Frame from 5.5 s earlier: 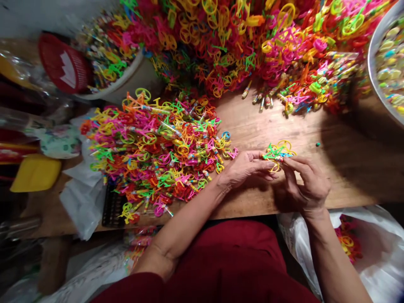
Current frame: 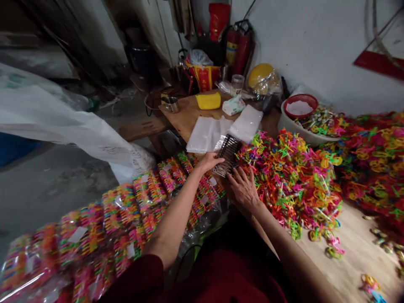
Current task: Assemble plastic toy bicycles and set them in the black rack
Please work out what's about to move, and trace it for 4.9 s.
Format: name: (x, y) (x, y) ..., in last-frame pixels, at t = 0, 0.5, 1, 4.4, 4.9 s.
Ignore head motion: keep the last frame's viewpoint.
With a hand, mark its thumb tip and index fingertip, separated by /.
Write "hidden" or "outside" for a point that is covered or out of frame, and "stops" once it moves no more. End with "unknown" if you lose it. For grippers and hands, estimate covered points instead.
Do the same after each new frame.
black plastic rack: (227, 154) (235, 126) (241, 134) hidden outside
left hand: (224, 161)/(220, 161) (227, 140)/(224, 143) (227, 142)/(223, 145) unknown
right hand: (231, 186)/(226, 175) (243, 174)/(242, 162) (246, 165)/(247, 153) unknown

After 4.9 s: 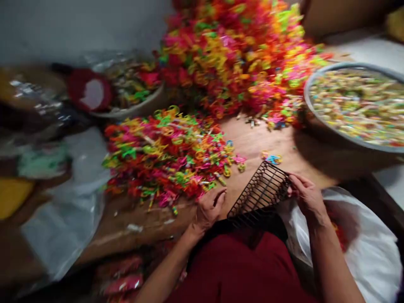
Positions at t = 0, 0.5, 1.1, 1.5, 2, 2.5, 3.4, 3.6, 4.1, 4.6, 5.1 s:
black plastic rack: (260, 194) (251, 193) outside (122, 274) (156, 230) (167, 227) (185, 206) (185, 207) (180, 207) (187, 207) (187, 207)
orange toy bicycle with green handlebars: hidden hidden hidden hidden hidden hidden (175, 195) (171, 195) (169, 201) (163, 208) (161, 219)
heap of assembled colorful toy bicycles: (169, 158) (169, 158) (166, 157) (166, 153) (174, 136) (170, 144) (131, 185) stops
left hand: (222, 195)/(227, 191) (211, 196)/(217, 193) (77, 300)/(84, 293) (107, 266)/(108, 263) (147, 223)/(119, 230) (158, 223)/(136, 225) (164, 215)/(162, 212) (165, 216)/(162, 213) (164, 221)/(158, 217) (166, 218)/(162, 217) (161, 230)/(157, 219)
right hand: (286, 173)/(281, 172) (266, 169)/(265, 165) (159, 217)/(142, 215) (143, 204)/(130, 200) (170, 177)/(163, 175) (146, 180)/(138, 180) (178, 201)/(180, 199) (176, 204)/(181, 201) (166, 213)/(170, 208) (162, 217)/(164, 217) (161, 219)/(162, 221)

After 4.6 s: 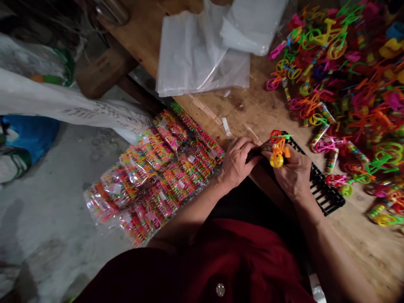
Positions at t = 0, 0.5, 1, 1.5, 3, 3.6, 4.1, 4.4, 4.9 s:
orange toy bicycle with green handlebars: (278, 149) (260, 152) (259, 147) (257, 149) (266, 150) (265, 150) (263, 152) (260, 151) (253, 155)
pink toy bicycle with orange handlebars: hidden (326, 145) (326, 145) (336, 148) (322, 138) (301, 141) (300, 142) (304, 150) (304, 150)
left hand: (260, 155)/(258, 150) (250, 160)/(259, 149) (269, 155)/(267, 143) (268, 155)/(267, 152) (276, 153)/(279, 148) (276, 153)/(281, 146) (277, 154)/(280, 144) (273, 153)/(270, 147) (267, 156)/(266, 142)
right hand: (266, 154)/(265, 155) (264, 154)/(258, 155) (276, 161)/(270, 154) (336, 164)/(334, 164) (307, 144)/(300, 145) (298, 145)/(293, 145) (297, 143)/(290, 144) (322, 149)/(315, 144) (331, 156)/(330, 157)

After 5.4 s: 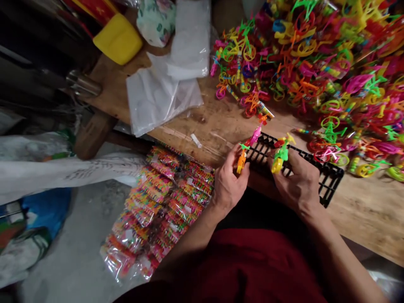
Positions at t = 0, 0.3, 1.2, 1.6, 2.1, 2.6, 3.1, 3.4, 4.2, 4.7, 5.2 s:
green toy bicycle with yellow handlebars: (281, 154) (267, 158) (254, 160) (251, 151) (250, 149) (253, 150) (252, 163) stops
green toy bicycle with orange handlebars: hidden hidden hidden hidden hidden hidden hidden (291, 159) (310, 157) (278, 138) (266, 138)
left hand: (246, 162)/(242, 147) (244, 164)/(245, 152) (262, 172)/(249, 129) (254, 152)/(251, 121) (254, 147)/(246, 122) (256, 148)/(254, 123) (260, 166)/(241, 120) (249, 171)/(241, 137) (257, 134)/(254, 99) (273, 123)/(283, 120) (274, 121)/(286, 121)
right hand: (275, 161)/(272, 157) (264, 165)/(258, 162) (257, 168)/(250, 166) (254, 165)/(247, 161) (251, 163)/(246, 164) (305, 130)/(297, 122) unknown

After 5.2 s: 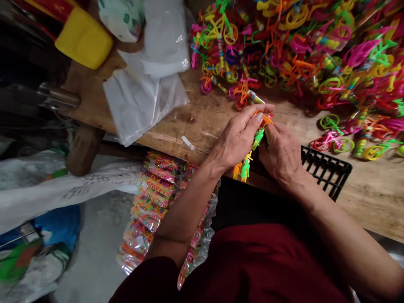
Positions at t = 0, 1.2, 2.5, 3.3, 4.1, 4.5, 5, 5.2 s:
green toy bicycle with orange handlebars: (260, 132) (254, 140) (263, 139) (264, 139) (263, 135) (265, 136) (272, 138) (270, 138)
pink toy bicycle with yellow and red wheels: hidden hidden (310, 148) (327, 181) (266, 177) (264, 178) (272, 178) (272, 178)
pink toy bicycle with red and green wheels: (331, 141) (305, 139) (314, 134) (305, 136) stops
left hand: (267, 113)/(280, 112) (271, 128)/(266, 122) (281, 130)/(282, 123) (286, 130)/(284, 123) (282, 132)/(283, 123) (281, 131)/(285, 123) (296, 128)/(283, 119) (293, 126)/(281, 120)
right hand: (264, 137)/(257, 136) (332, 135)/(325, 138) (300, 160)/(301, 161) (295, 180)/(293, 176) (269, 174)/(264, 181) (268, 174)/(259, 178) (386, 152)/(368, 150) (370, 134)/(365, 144)

